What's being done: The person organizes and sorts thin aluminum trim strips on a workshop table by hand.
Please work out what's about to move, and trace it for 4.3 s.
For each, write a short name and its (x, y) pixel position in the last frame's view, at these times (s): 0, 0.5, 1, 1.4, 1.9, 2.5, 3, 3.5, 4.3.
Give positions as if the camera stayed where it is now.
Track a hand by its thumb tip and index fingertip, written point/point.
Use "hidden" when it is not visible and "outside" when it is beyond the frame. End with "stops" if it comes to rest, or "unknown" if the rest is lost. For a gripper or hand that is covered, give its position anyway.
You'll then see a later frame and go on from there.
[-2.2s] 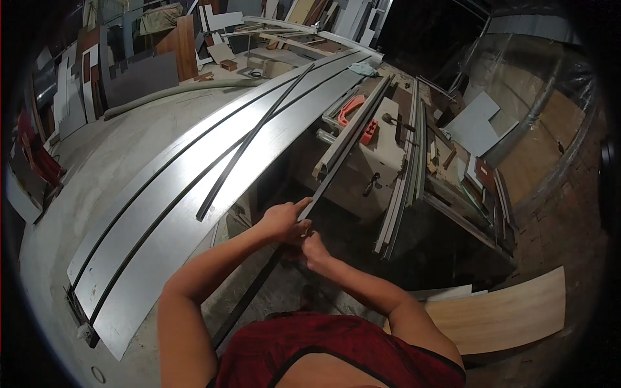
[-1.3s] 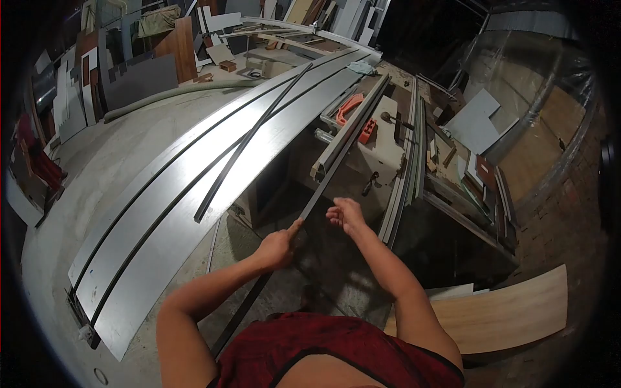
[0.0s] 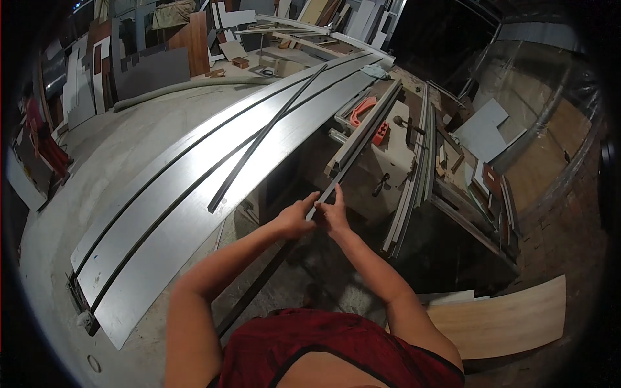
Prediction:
long dark aluminum trim strip: (314, 210) (320, 204) (323, 199) (312, 214) (300, 225) (294, 235) (287, 241) (281, 248) (273, 250)
left hand: (316, 221)/(315, 190) (329, 208)/(329, 189) (310, 221)/(317, 200) (292, 248)/(301, 223) (268, 274)/(278, 247) (244, 303)/(252, 277) (223, 324)/(229, 300) (206, 344)/(210, 322) (178, 362)/(181, 341)
right hand: (317, 203)/(336, 183) (312, 222)/(324, 205) (346, 206)/(353, 199) (343, 179)/(359, 172) (328, 184)/(347, 172) (326, 189)/(348, 175) (324, 190)/(345, 177) (326, 189)/(346, 175) (319, 195)/(343, 176)

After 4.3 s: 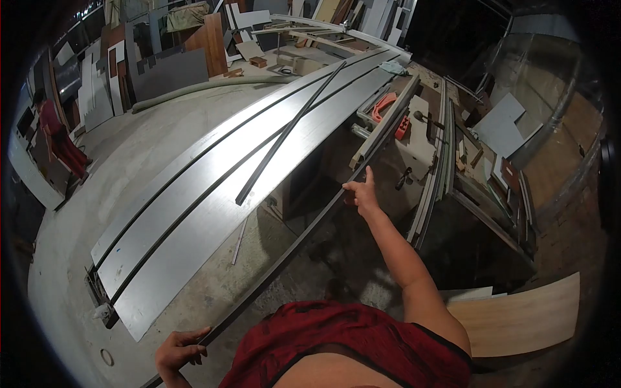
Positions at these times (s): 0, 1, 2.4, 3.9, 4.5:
long dark aluminum trim strip: (303, 239) (271, 245) (213, 179) (174, 236) (197, 202)
left hand: (201, 352)/(205, 331) (178, 355)/(177, 340) (215, 188)/(215, 175) (167, 261)/(158, 260) (196, 211)/(189, 212)
right hand: (346, 186)/(368, 168) (335, 183)/(359, 163) (403, 236)/(401, 243) (363, 244)/(364, 250) (366, 253)/(368, 258)

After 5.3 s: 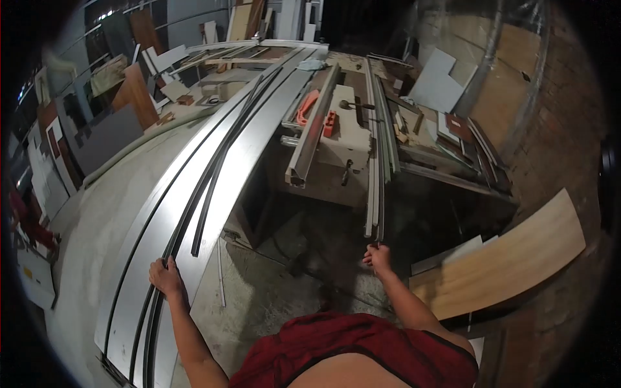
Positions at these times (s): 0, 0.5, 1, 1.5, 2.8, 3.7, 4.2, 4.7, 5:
long dark aluminum trim strip: (205, 181) (215, 163) (213, 163) (212, 165) (225, 168) stops
long dark aluminum trim strip: (379, 136) (383, 142) (383, 141) (394, 119) (362, 133) (345, 150) (345, 153) (322, 175) (320, 182)
left hand: (170, 259)/(164, 262) (170, 257)/(162, 262) (170, 259)/(163, 262) (170, 258)/(162, 260) (323, 234)/(323, 231) (285, 329)/(266, 314) (256, 362)/(252, 346) (269, 338)/(248, 314) (306, 263)/(284, 232)
right hand: (368, 246)/(367, 248) (386, 235)/(383, 232) (384, 218)/(387, 223) (422, 197)/(409, 196) (320, 270)/(316, 272) (341, 153)/(339, 159) (336, 154)/(337, 159) (331, 167)/(332, 168) (322, 189)/(326, 189)

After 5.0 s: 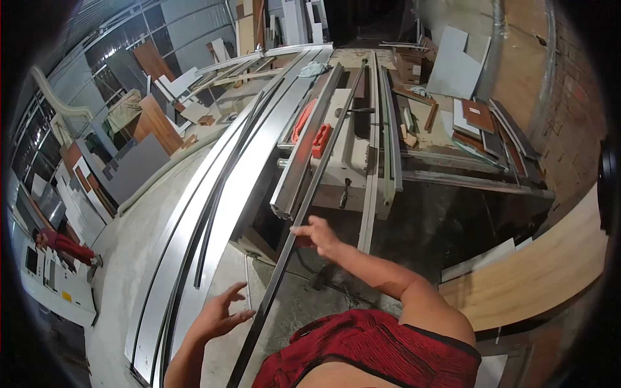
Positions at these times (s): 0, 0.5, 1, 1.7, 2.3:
long dark aluminum trim strip: (300, 217) (298, 242) (294, 237) (301, 232) (299, 243)
left hand: (256, 314)/(243, 282) (294, 291)/(283, 267) (276, 314)/(273, 304) (264, 356)/(260, 349) (259, 369)/(251, 365)
right hand: (292, 230)/(299, 229) (290, 267)/(295, 267) (327, 183)/(339, 175) (320, 175)/(322, 174) (316, 182)/(318, 185)

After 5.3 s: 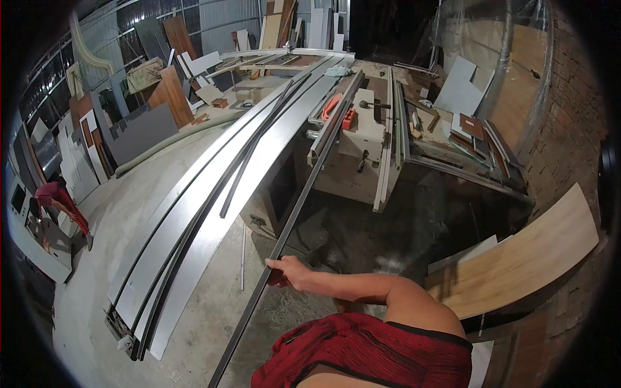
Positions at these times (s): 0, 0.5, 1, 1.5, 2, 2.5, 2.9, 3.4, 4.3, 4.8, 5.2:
long dark aluminum trim strip: hidden hidden (281, 246) (284, 242) (286, 237) (288, 232) (292, 225) (292, 221) (264, 286) (268, 282) (268, 273)

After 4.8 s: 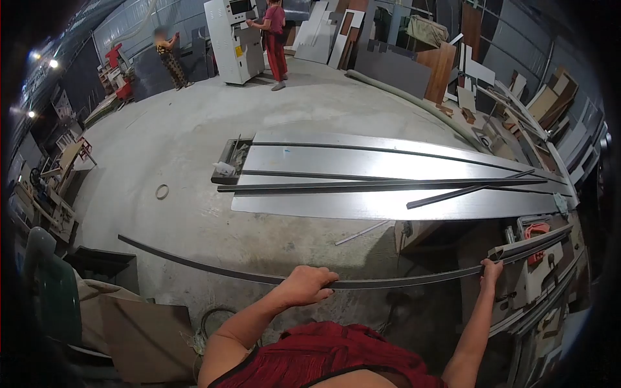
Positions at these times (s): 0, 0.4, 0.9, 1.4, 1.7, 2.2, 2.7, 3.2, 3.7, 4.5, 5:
long dark aluminum trim strip: (374, 284) (383, 282) (381, 283) (379, 284) (379, 284) (379, 283) (375, 285) (372, 286) (375, 286) (379, 286) (388, 286)
left hand: (329, 293)/(336, 277) (318, 295)/(324, 272) (283, 290)/(272, 277) (287, 289)/(275, 276) (288, 290)/(276, 272) (288, 291)/(276, 272) (288, 292)/(275, 273) (293, 296)/(282, 277) (305, 298)/(293, 283) (312, 297)/(299, 282) (314, 297)/(301, 281)
right hand: (485, 261)/(498, 256) (486, 263)/(502, 257) (489, 261)/(505, 257) (488, 262)/(503, 258) (489, 261)/(505, 259) (490, 261)/(507, 259) (489, 259)/(504, 258) (493, 259)/(501, 258) (496, 259)/(505, 256) stops

